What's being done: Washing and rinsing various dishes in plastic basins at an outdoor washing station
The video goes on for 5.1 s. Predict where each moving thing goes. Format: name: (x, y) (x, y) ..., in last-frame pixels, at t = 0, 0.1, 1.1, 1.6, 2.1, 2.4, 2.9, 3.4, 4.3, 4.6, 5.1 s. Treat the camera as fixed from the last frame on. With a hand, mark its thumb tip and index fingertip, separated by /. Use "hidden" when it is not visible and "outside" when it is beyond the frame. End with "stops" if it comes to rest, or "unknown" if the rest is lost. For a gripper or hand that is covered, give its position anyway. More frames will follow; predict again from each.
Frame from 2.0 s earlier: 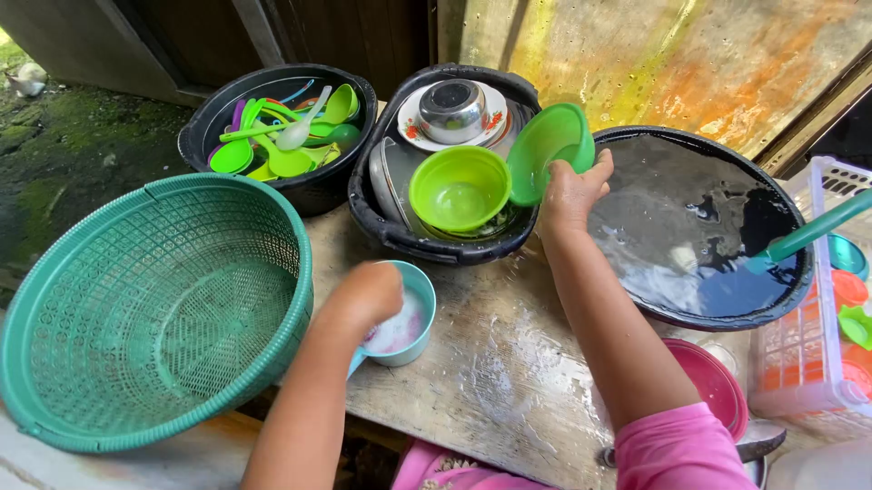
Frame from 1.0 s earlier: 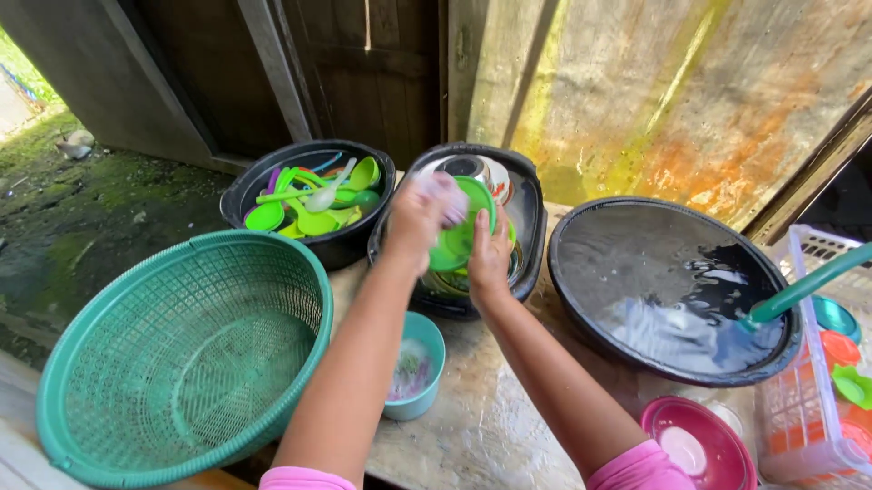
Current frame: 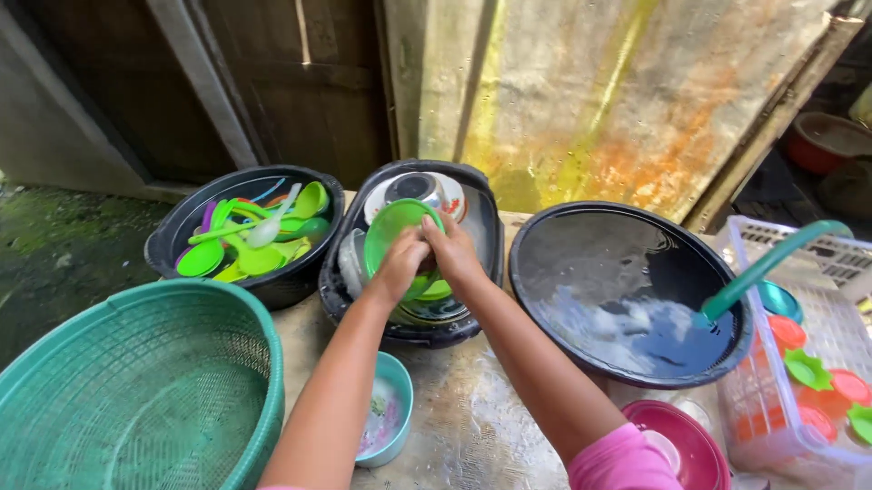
pink scrubbing cloth: hidden hidden (427, 225) (429, 244) (386, 242) (398, 236) (400, 230) (406, 234) (417, 239) (437, 259) (423, 260)
green plastic bowl: (402, 242) (412, 238) (451, 226) (491, 190) (602, 217) stops
lime green plastic bowl: (435, 287) (435, 287) (435, 287) (435, 287) (435, 287) (421, 253) (439, 258) (433, 237) (421, 256) (434, 258) (552, 225)
left hand: (432, 247)/(443, 237) (444, 284)/(449, 251) (435, 215)/(425, 197) (423, 231)/(416, 221) (375, 205)/(377, 219) (415, 232)/(415, 236) (401, 220)/(405, 211) (390, 233)/(387, 222) (409, 248)/(415, 242) (425, 273)/(434, 269) (422, 267)/(423, 264)
right hand: (424, 213)/(430, 208) (441, 190)/(435, 212) (470, 220)/(465, 219) (500, 200)/(500, 205) (461, 299)/(446, 278) (413, 256)/(412, 255) (473, 228)/(460, 220) (486, 224)/(466, 217) (452, 236)/(460, 218) (474, 236)/(471, 217) (581, 213)/(594, 199)

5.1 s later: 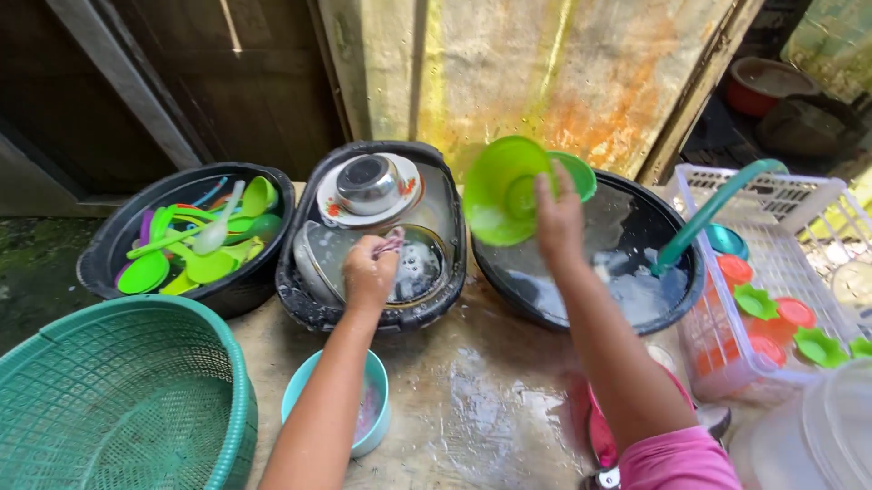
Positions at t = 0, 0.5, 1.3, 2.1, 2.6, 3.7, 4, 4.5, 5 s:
pink scrubbing cloth: (390, 244) (390, 258) (388, 249) (354, 247) (356, 241) hidden hidden hidden (348, 246)
lime green plastic bowl: (507, 191) (545, 205) stops
pink plastic bowl: (606, 422) (606, 422) (585, 392) (376, 261) (385, 260) (407, 276) stops
small clear glass bowl: hidden (632, 394) (598, 389) (387, 263) (389, 263) (390, 236) (398, 241) (383, 239) (523, 250)
left hand: (389, 251)/(390, 247) (388, 265)/(388, 262) (386, 264)/(387, 257) (356, 258)/(355, 250) (356, 253)/(352, 245) (405, 255)/(412, 250) (422, 258)/(418, 253) (359, 220)/(364, 220) (360, 239)/(351, 248)
right hand: (540, 178)/(551, 162) (628, 311)/(640, 319) (615, 381)/(614, 370) (407, 247)/(404, 228) (409, 244)/(405, 242) (417, 251)/(412, 213) (434, 243)/(412, 208) (399, 231)/(400, 228) (555, 234)/(552, 236)

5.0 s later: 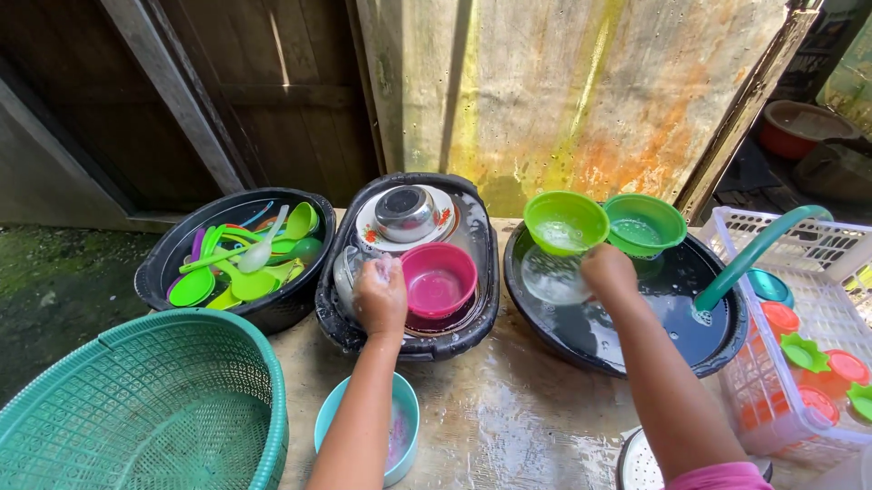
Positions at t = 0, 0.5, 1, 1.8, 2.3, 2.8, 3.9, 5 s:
pink scrubbing cloth: (383, 267) (384, 279) (419, 239) hidden hidden (448, 277) (393, 277) (403, 275)
pink plastic bowl: (437, 280) (435, 282) (447, 269) (428, 261) (438, 250) (466, 246) (612, 300) (612, 300)
small clear glass bowl: (556, 275) (582, 276) stops
left hand: (394, 261)/(385, 269) (370, 271)/(373, 263) (424, 233)/(422, 231) (376, 233)/(375, 240) (454, 274)/(454, 269) (458, 274)/(465, 272) (395, 284)/(384, 280) (402, 285)/(403, 280)
right hand: (583, 265)/(580, 267) (446, 318)/(437, 311) (455, 249)/(446, 251) (464, 231)/(456, 234) (448, 233)/(451, 213) (467, 230)/(471, 216) (444, 288)/(448, 291) (415, 219)/(429, 203)

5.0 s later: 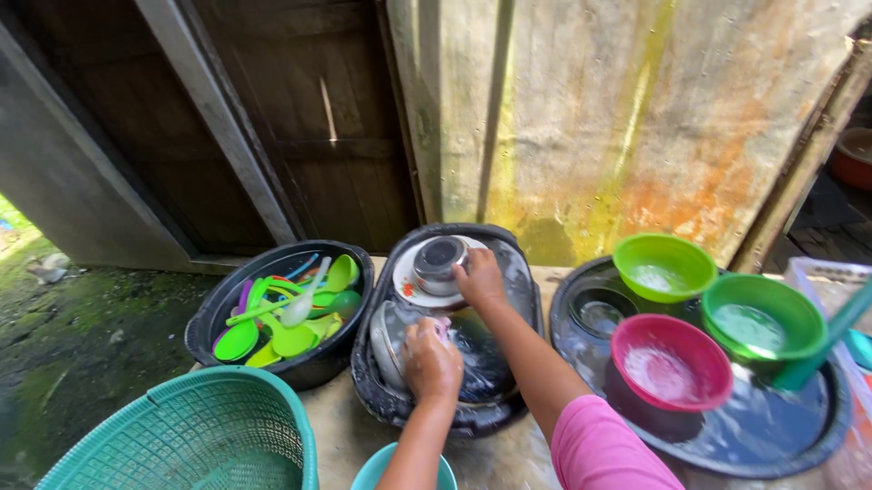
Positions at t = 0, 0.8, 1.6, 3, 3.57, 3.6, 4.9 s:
pink scrubbing cloth: (441, 328) (447, 330) (411, 327) (426, 317) hidden hidden (432, 341)
stainless steel bowl: (440, 264) (394, 285) (395, 309) (450, 307) (465, 334) (466, 334) (691, 316)
left hand: (440, 338)/(441, 333) (447, 342)/(444, 338) (422, 333)/(413, 326) (441, 321)/(429, 297) (432, 302)/(414, 311) (434, 295)/(412, 308) (410, 310)/(427, 316)
right hand: (454, 265)/(468, 249) (402, 264)/(419, 277) (406, 283)/(416, 295) (470, 284)/(468, 291) (496, 337)/(488, 298) (497, 336)/(491, 298) (727, 319)/(734, 325)

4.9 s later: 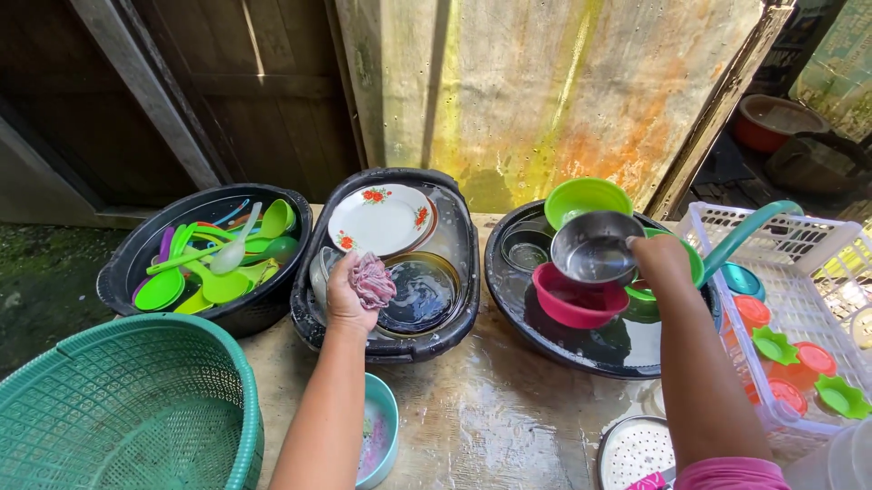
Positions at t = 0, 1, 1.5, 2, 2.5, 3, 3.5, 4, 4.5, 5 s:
pink scrubbing cloth: (371, 280) (379, 293) (350, 272) (377, 260) (320, 208) (350, 237) (372, 270) (420, 246) (423, 286) hidden
stainless steel bowl: (598, 249) (624, 282) stops
blue glass saucer: (414, 295) (414, 295) (414, 295) (399, 282) (368, 223) (381, 229) (368, 230) stops
amber glass plate: (417, 293) (417, 293) (404, 288) (402, 295) (399, 295) (398, 294) (408, 284) (425, 260) (431, 260) (428, 249)
left hand: (348, 251)/(366, 257) (379, 261)/(376, 272) (365, 265)/(345, 257) (370, 275)/(366, 265) (327, 221)/(315, 213) (347, 249)/(344, 242) (376, 280)/(375, 271) (433, 268)/(420, 246) (435, 280)/(429, 279) (359, 234)/(356, 235)
right hand: (628, 254)/(634, 259) (416, 276)/(419, 269) (394, 301)/(410, 291) (394, 298)/(404, 288) (430, 280)/(431, 277) (424, 282)/(429, 282) (423, 291)/(424, 260) (449, 263)/(453, 235) (443, 270)/(452, 225) (452, 275)/(453, 240)

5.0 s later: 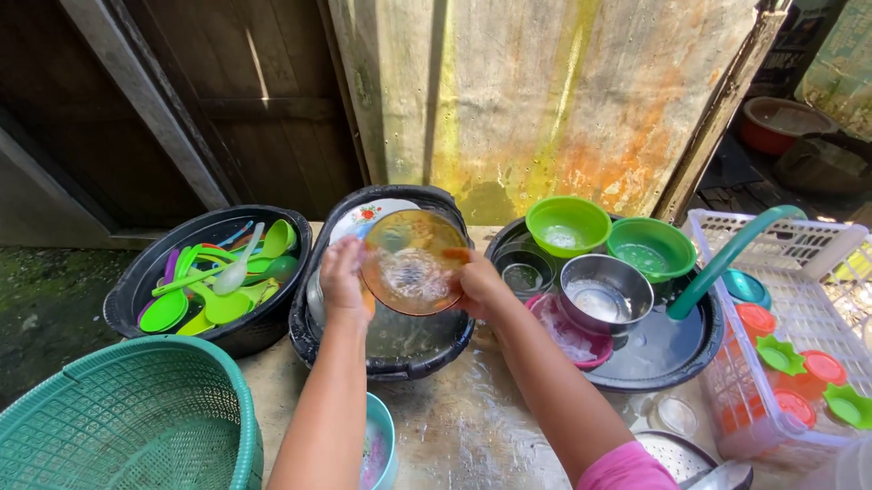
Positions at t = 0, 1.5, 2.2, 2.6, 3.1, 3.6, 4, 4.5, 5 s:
pink scrubbing cloth: hidden (378, 285) (372, 290) (373, 292) (374, 293) (389, 284) (403, 276) (413, 287) (367, 270)
amber glass plate: (414, 263) (575, 331) stops
clear glass plate: hidden (406, 311) (406, 311) (399, 307) (396, 308) (427, 291) (430, 278) (423, 283) (412, 285)
left hand: (355, 249)/(352, 250) (375, 274)/(379, 281) (366, 274)/(372, 280) (365, 275)/(370, 279) (365, 275)/(370, 280) (379, 277)/(382, 283) (400, 271)/(397, 262) (418, 304)/(422, 289) (352, 250)/(358, 250)
right hand: (448, 287)/(448, 252) (455, 285)/(458, 280) (426, 293)/(425, 289) (428, 293)/(430, 290) (403, 315)/(399, 298) (460, 267)/(462, 272) (461, 287)/(456, 253) (445, 292)/(445, 244) (444, 285)/(442, 266)

